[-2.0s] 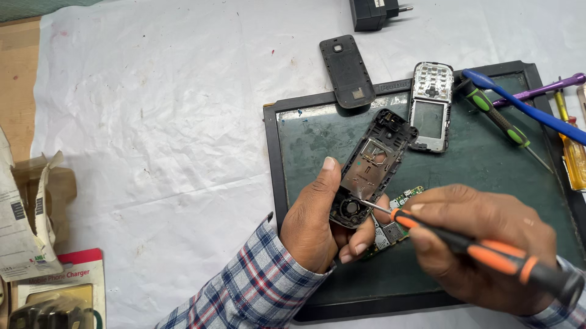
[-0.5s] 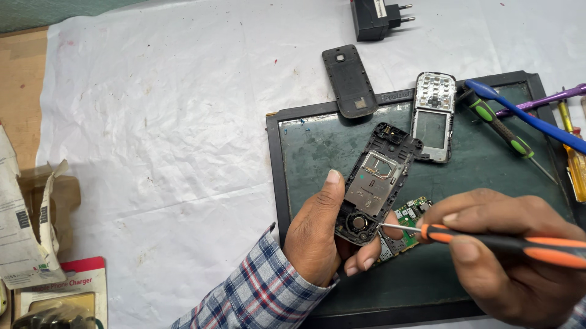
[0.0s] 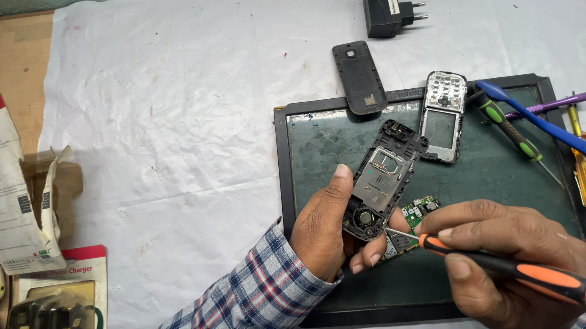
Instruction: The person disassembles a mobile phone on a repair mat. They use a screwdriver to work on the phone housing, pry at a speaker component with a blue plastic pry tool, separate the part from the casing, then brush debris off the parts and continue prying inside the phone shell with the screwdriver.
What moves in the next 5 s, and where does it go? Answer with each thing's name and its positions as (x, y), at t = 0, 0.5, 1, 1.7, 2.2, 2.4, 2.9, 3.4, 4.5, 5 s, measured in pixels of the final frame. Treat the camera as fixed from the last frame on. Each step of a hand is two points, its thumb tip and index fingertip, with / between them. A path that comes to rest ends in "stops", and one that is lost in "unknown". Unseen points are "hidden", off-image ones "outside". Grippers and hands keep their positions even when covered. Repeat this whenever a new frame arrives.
black phone inner housing with metal plate: (384, 180) (385, 186) (371, 180) (385, 190) (386, 194) (381, 188) (375, 181) (377, 175) (336, 156) (333, 147)
orange and black screwdriver: (499, 264) (491, 259) (416, 262) (500, 261) (487, 273) (485, 281) (483, 268) (433, 221) (444, 161) (428, 177)
small black speaker module: (364, 219) (367, 223) (355, 213) (368, 225) (365, 227) (361, 220) (362, 217) (377, 215) (399, 154) (386, 165)
left hand: (337, 164)/(398, 221) (344, 168)/(394, 219) (333, 160)/(387, 184) (346, 169)/(396, 219) (350, 169)/(393, 215) (341, 167)/(388, 212) (335, 164)/(389, 205) (344, 166)/(396, 195) (323, 153)/(329, 145) (355, 185)/(342, 139)
right hand: (449, 248)/(454, 229) (445, 251)/(446, 231) (409, 291)/(406, 258) (457, 253)/(451, 227) (431, 261)/(424, 240) (437, 260)/(436, 242) (443, 258)/(436, 230) (405, 239)/(412, 190) (407, 175)/(424, 153) (400, 190)/(409, 163)

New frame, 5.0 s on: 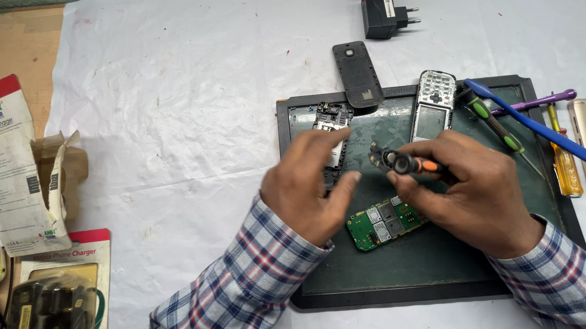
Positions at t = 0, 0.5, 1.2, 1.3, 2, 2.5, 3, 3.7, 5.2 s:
small black speaker module: (383, 157) (376, 169) (352, 165) (355, 169) (364, 175) (371, 192) (364, 187) (368, 190) (355, 161)
blue toothbrush: (533, 124) (533, 124) (533, 124) (534, 127) (526, 125) (437, 173) stops
left hand: (353, 174)/(342, 131) (370, 183)/(367, 152) (330, 150)/(351, 130) (333, 156)/(356, 133) (365, 195)/(368, 146) (379, 216)/(377, 165) (373, 212)/(369, 162) (373, 217)/(370, 159) (356, 185)/(340, 144)
right hand: (395, 181)/(404, 155) (417, 181)/(416, 142) (468, 136)/(471, 120) (504, 116)/(517, 99) (501, 129)/(506, 110) (439, 186)/(435, 163) (440, 187)/(436, 166) (433, 185)/(433, 162) (425, 184)/(430, 164)

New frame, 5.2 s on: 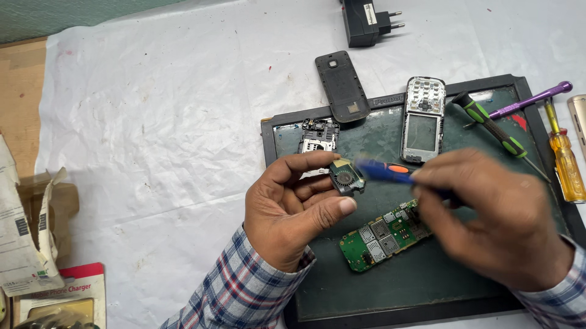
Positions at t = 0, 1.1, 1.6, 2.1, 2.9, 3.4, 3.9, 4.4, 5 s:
small black speaker module: (346, 177) (364, 207) (362, 197) (357, 195) (361, 200) (362, 206) (355, 207) stops
blue toothbrush: (430, 185) (440, 199) (431, 202) (438, 181) (429, 198) (419, 210) (422, 207) (429, 192) (427, 197)
left hand: (347, 203)/(330, 159) (355, 231)/(355, 175) (350, 222)/(351, 169) (349, 210)/(350, 162) (352, 215)/(356, 177) (374, 234)/(371, 179) (363, 231)/(363, 175) (363, 235)/(363, 178) (357, 233)/(359, 175)
right hand: (421, 195)/(424, 176) (431, 207)/(431, 188) (427, 210)/(428, 190) (432, 191)/(438, 168) (417, 208)/(418, 187) (410, 224)/(411, 205) (416, 218)/(412, 197) (424, 202)/(427, 182) (419, 208)/(419, 186)

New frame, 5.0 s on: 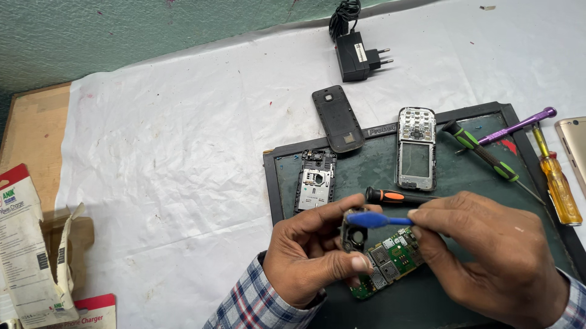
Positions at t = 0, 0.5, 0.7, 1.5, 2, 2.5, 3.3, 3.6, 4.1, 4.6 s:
small black speaker module: (354, 232) (353, 217) (350, 217) (341, 218) (346, 218) (360, 222) (363, 211) (358, 201) (361, 202) (357, 198)
blue toothbrush: (424, 222) (419, 235) (420, 235) (431, 228) (420, 228) (428, 200) (428, 206) (432, 197) stops
left hand: (358, 260)/(358, 201) (343, 238)/(351, 191) (340, 235)/(345, 186) (335, 236)/(337, 187) (337, 235)/(343, 187) (347, 234)/(357, 186) (349, 225)/(360, 177) (347, 216)/(356, 170) (350, 217)/(360, 171) (346, 213)/(355, 166)
right hand: (419, 233)/(416, 211) (415, 248)/(412, 227) (417, 248)/(415, 226) (429, 236)/(426, 215) (414, 235)/(415, 218) (424, 207)/(426, 191) (420, 212)/(424, 197) (424, 202)/(427, 189) stops

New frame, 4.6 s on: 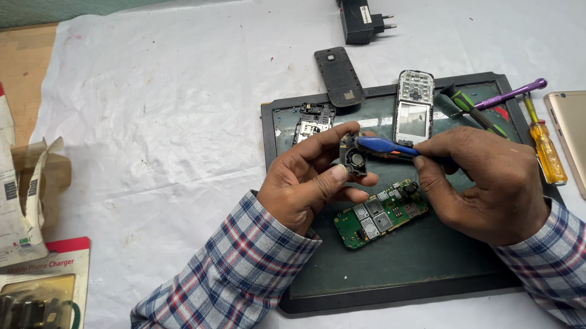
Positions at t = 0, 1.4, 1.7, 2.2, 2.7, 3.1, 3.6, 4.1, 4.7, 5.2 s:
small black speaker module: (353, 156) (356, 156) (356, 157) (355, 159) (352, 160) (353, 175) (355, 181) (348, 177) (356, 187) (351, 182)
blue toothbrush: (428, 155) (431, 156) (431, 157) (428, 164) (422, 179) (427, 166) (420, 178) (424, 181) (423, 174) (424, 182)
left hand: (342, 168)/(352, 127) (346, 169)/(356, 126) (344, 169)/(355, 126) (343, 170)/(353, 130) (340, 172)/(351, 136) (341, 180)/(353, 148) (343, 189)/(355, 153) (338, 186)/(346, 149) (344, 196)/(354, 161) (343, 191)/(351, 154)
right hand: (420, 162)/(424, 149) (421, 162)/(426, 149) (421, 161)/(425, 148) (417, 171)/(418, 155) (414, 186)/(413, 169) (417, 175)/(421, 157) (411, 187)/(413, 168) (414, 188)/(416, 170) (410, 181)/(417, 164) (412, 189)/(416, 171)

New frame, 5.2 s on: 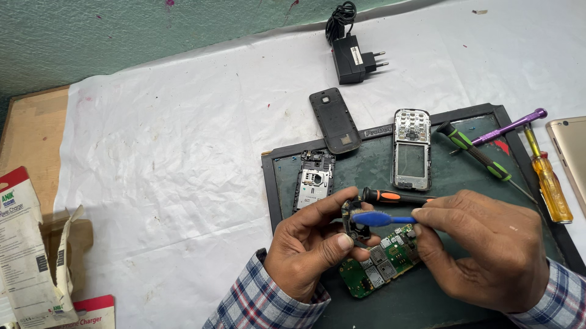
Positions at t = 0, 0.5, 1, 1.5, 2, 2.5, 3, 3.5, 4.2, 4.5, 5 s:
small black speaker module: (355, 222) (360, 224) (357, 223) (360, 229) (362, 232) (358, 232) (356, 234) (357, 233) (352, 221) (362, 234) (350, 227)
blue toothbrush: (428, 220) (427, 212) (430, 209) (434, 208) (424, 231) (435, 218) (431, 222) (421, 224) (426, 229) (426, 221) (431, 225)
left hand: (348, 234)/(353, 191) (348, 235)/(357, 192) (347, 228)/(357, 195) (350, 236)/(362, 203) (363, 254)/(365, 212) (366, 255)/(361, 217) (366, 256)/(362, 216) (367, 252)/(353, 215) (350, 238)/(347, 193) (356, 246)/(357, 202) (343, 227)/(343, 197)
right hand: (417, 227)/(418, 211) (416, 216)/(421, 203) (419, 214)/(424, 200) (423, 212)/(428, 198) (412, 234)/(416, 220) (424, 221)/(428, 206) (420, 227)/(422, 212) (411, 228)/(412, 214) (418, 233)/(421, 218) (417, 225)/(421, 210) (420, 228)/(421, 213)

